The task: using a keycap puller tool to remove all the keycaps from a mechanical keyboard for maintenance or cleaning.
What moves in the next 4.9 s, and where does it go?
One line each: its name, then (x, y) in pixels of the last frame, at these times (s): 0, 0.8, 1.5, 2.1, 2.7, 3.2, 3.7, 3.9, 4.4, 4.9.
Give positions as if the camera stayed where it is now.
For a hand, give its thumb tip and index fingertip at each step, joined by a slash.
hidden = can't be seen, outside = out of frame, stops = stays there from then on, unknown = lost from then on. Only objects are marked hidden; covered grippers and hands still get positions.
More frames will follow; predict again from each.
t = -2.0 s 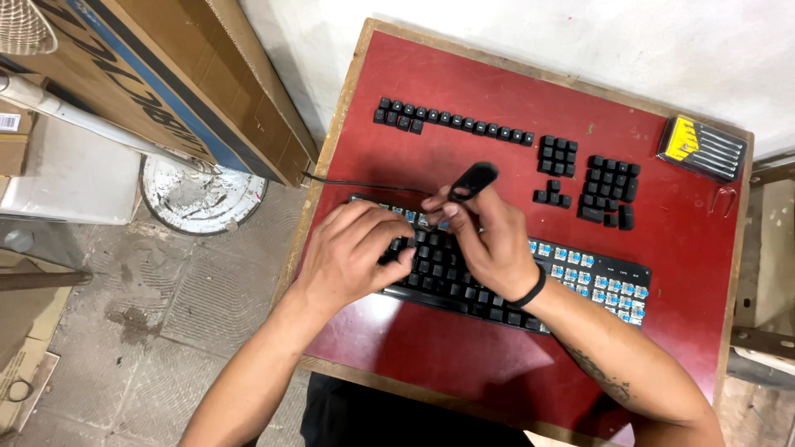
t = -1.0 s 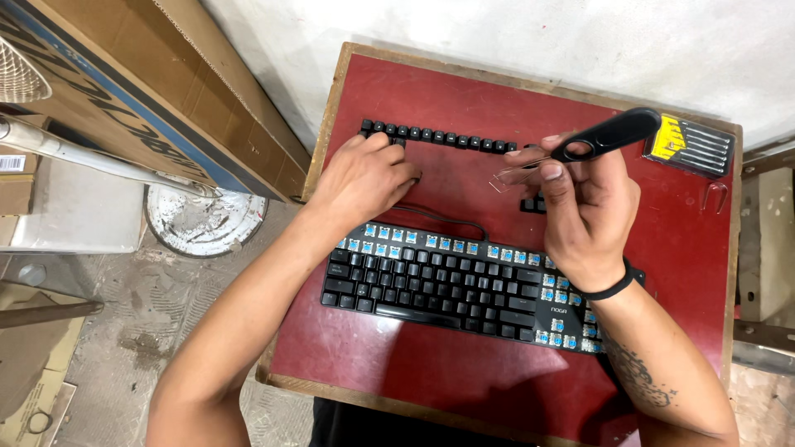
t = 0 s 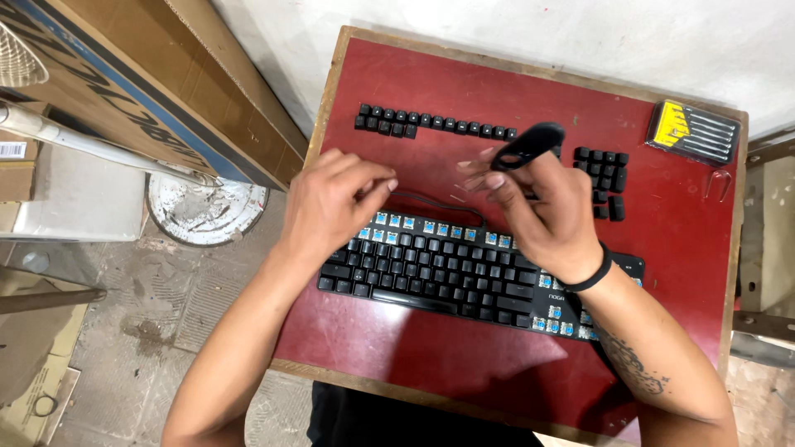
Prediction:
black-handled wire keycap puller: (514, 155) (411, 237) (436, 201) (438, 201) (442, 199) (527, 141) (586, 131) (600, 127) (601, 130) (567, 142)
black keycap: hidden hidden (418, 243) (422, 242) (431, 246) (414, 205) (427, 170) (427, 168) (428, 135) (425, 136)
left hand: (395, 182)/(390, 177) (387, 224)/(387, 219) (412, 248)/(416, 240) (419, 243)/(415, 235) (430, 246)/(417, 233) (411, 210)/(411, 207) (420, 179)/(419, 166) (418, 170)/(419, 167) (408, 131)/(411, 145) (417, 152)/(411, 150)
right hand: (492, 172)/(485, 165) (405, 236)/(395, 231) (424, 215)/(414, 212) (427, 214)/(421, 208) (429, 213)/(421, 207) (506, 162)/(499, 150) (551, 150)/(542, 139) (565, 145)/(563, 138) (568, 146)/(565, 142) (544, 158)/(534, 138)

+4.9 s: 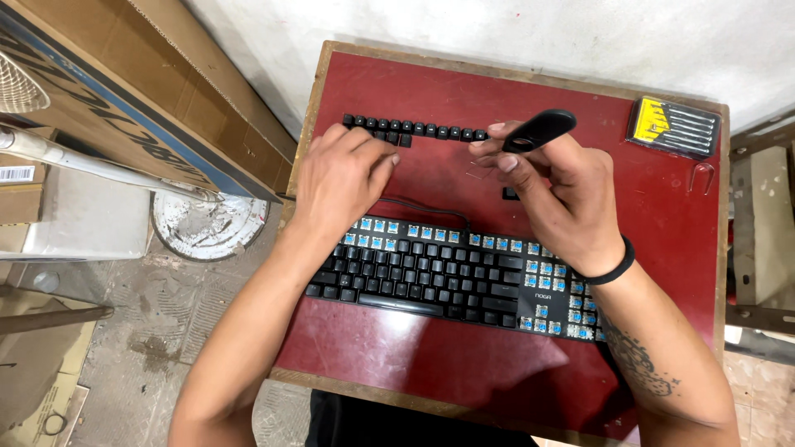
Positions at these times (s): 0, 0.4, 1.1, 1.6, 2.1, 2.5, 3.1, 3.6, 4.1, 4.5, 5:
black-handled wire keycap puller: (525, 139) (473, 178) (406, 246) (426, 227) (439, 194) (443, 191) (445, 189) (451, 186) (510, 150) stops
black keycap: hidden hidden hidden (411, 248) (421, 239) (422, 236) (422, 230) (423, 232) (403, 182) (407, 176) (420, 159)
left hand: (395, 157)/(389, 156) (396, 219)/(396, 213) (393, 218)/(396, 212) (391, 216)/(394, 212) (414, 241)/(414, 234) (418, 237)/(418, 230) (419, 237)/(409, 228) (421, 232)/(418, 225) (401, 185)/(401, 175) (400, 189)/(401, 170) (414, 159)/(404, 158)
right hand: (504, 155)/(495, 137) (458, 188)/(449, 176) (404, 248)/(394, 243) (416, 226)/(405, 221) (431, 210)/(422, 200) (431, 207)/(423, 196) (431, 204)/(425, 193) (436, 201)/(429, 188) (492, 168)/(486, 154) stops

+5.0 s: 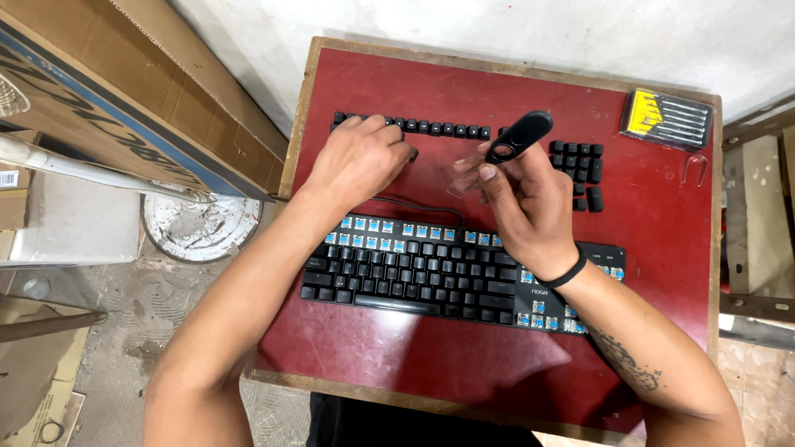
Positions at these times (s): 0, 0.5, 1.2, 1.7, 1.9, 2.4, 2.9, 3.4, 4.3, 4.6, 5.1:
black-handled wire keycap puller: (507, 147) (509, 147) (448, 186) (421, 243) (416, 250) (455, 212) (458, 192) (466, 187) (468, 184) (468, 184) (513, 165)
black keycap: (412, 155) (413, 138) stops
black keycap: hidden hidden hidden hidden hidden hidden (436, 238) (443, 239) (441, 235) (436, 229) (414, 174)
left hand: (407, 156)/(396, 155) (405, 140)/(396, 145) (403, 213)/(401, 211) (405, 214)/(402, 210) (404, 216)/(402, 211) (408, 216)/(405, 215) (434, 251)/(433, 239) (439, 245)/(435, 232) (436, 239)/(429, 233) (437, 230)/(435, 217) (410, 184)/(414, 171)
right hand: (490, 167)/(482, 152) (491, 168)/(483, 152) (438, 207)/(434, 195) (414, 243)/(407, 237) (414, 250)/(405, 243) (441, 219)/(431, 215) (445, 214)/(438, 205) (450, 208)/(443, 199) (455, 205)/(452, 194) (458, 205)/(455, 193) (497, 182)/(493, 173)

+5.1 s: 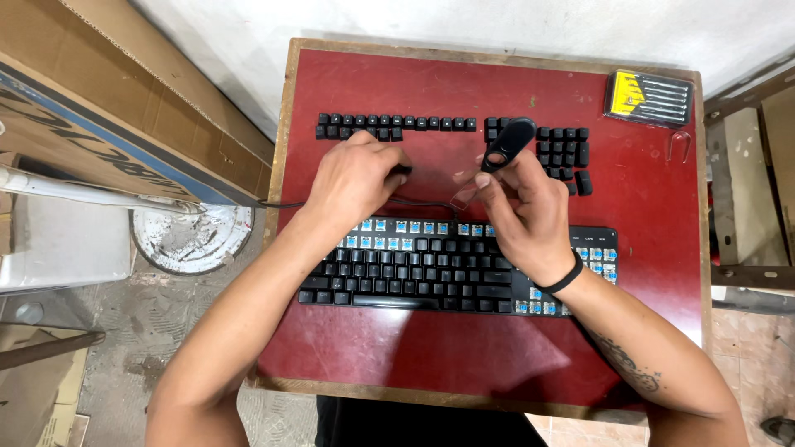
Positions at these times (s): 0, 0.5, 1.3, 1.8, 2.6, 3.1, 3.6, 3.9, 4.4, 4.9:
black-handled wire keycap puller: (499, 154) (495, 159) (490, 163) (444, 216) (433, 245) (466, 192) (462, 184) (468, 180) (470, 181) (479, 175)
black keycap: (402, 170) (408, 166) (410, 137) stops
black keycap: hidden hidden hidden hidden hidden (426, 228) (439, 231) (439, 225) (435, 218) (451, 214)
left hand: (399, 180)/(401, 167) (399, 163)/(392, 167) (399, 138)/(392, 146) (405, 209)/(400, 209) (405, 213)/(403, 211) (415, 224)/(416, 220) (436, 233)/(437, 228) (436, 231)/(432, 224) (436, 220)/(428, 215) (446, 222)/(447, 221)
right hand: (485, 172)/(480, 164) (480, 179)/(473, 167) (477, 178)/(473, 167) (437, 229)/(429, 219) (428, 241)/(420, 238) (453, 205)/(447, 197) (453, 201)/(446, 190) (455, 198)/(450, 187) (457, 197)/(455, 184) (466, 191)/(464, 172)

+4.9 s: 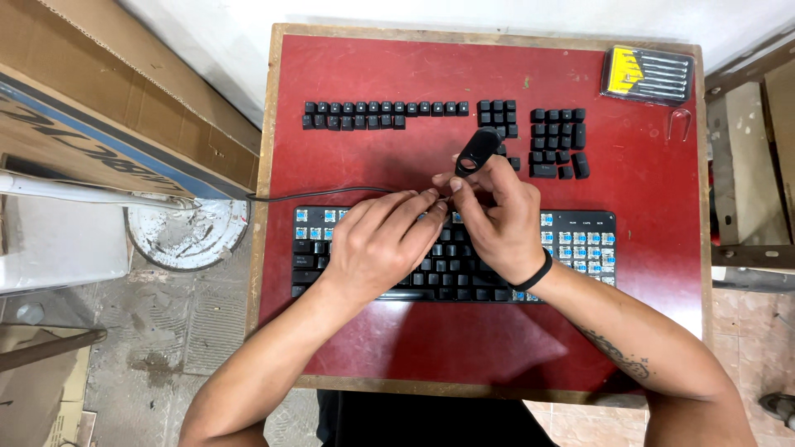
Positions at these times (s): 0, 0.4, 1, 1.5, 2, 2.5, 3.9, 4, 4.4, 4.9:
black-handled wire keycap puller: (471, 160) (513, 132) (531, 128) (524, 135) (521, 139) (475, 166) (480, 170) (478, 161) (483, 207) (448, 188)
black keycap: (441, 202) (424, 184) (406, 162) (420, 134) (416, 124) stops
black keycap: hidden (431, 236) (431, 236) (431, 236) (431, 236) (431, 236) (441, 217) (436, 217) (406, 200) (423, 203)
blue and white key switch: hidden hidden hidden hidden hidden hidden (434, 227) (429, 226) (400, 205) (414, 207)
left hand: (438, 210)/(439, 209) (407, 178)/(406, 185) (401, 166)/(396, 153) (413, 132)/(401, 142) (411, 122)/(397, 132) (403, 189)/(403, 187) (424, 228)/(421, 220) (433, 233)/(422, 217) (404, 206)/(399, 201) (410, 204)/(407, 215)
right hand: (458, 177)/(455, 158) (494, 154)/(492, 134) (505, 150)/(507, 130) (503, 154)/(502, 135) (500, 158)/(499, 135) (459, 189)/(455, 170) (465, 190)/(459, 181) (462, 184)/(457, 175) (454, 207)/(468, 197) (418, 213)/(416, 183)

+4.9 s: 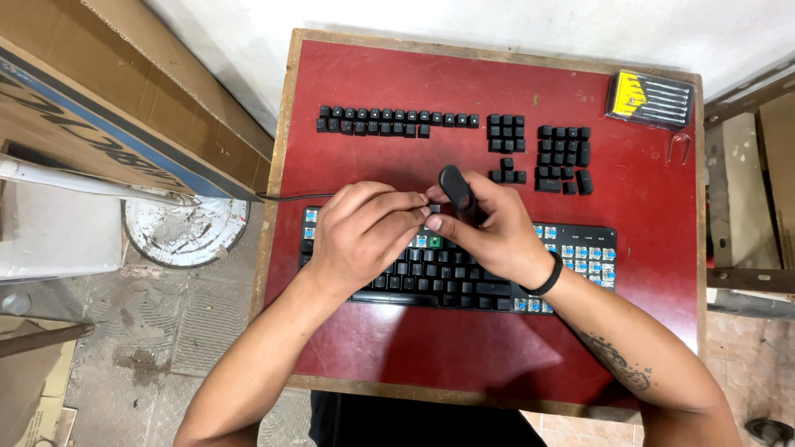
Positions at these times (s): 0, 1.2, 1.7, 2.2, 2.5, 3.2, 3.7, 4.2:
black-handled wire keycap puller: (458, 195) (514, 167) (518, 169) (518, 171) (516, 172) (481, 181) (513, 151) (534, 148)
black keycap: (435, 207) (477, 183) (478, 185) (480, 186) (478, 187) (458, 207) (440, 179) (441, 141)
blue and white key switch: (425, 211) (432, 244) stops
left hand: (422, 208)/(418, 218) (436, 246)/(432, 239) (434, 242)/(430, 244) (433, 241)/(428, 240) (430, 240)/(424, 243) (453, 221)/(453, 199) (435, 183)/(436, 173) (432, 145)/(428, 143)
right hand: (428, 218)/(428, 188) (461, 191)/(464, 171) (465, 196)/(469, 176) (463, 195)/(469, 172) (465, 196)/(470, 175) (451, 216)/(462, 161) (474, 184)/(490, 139) (497, 168)/(511, 130)

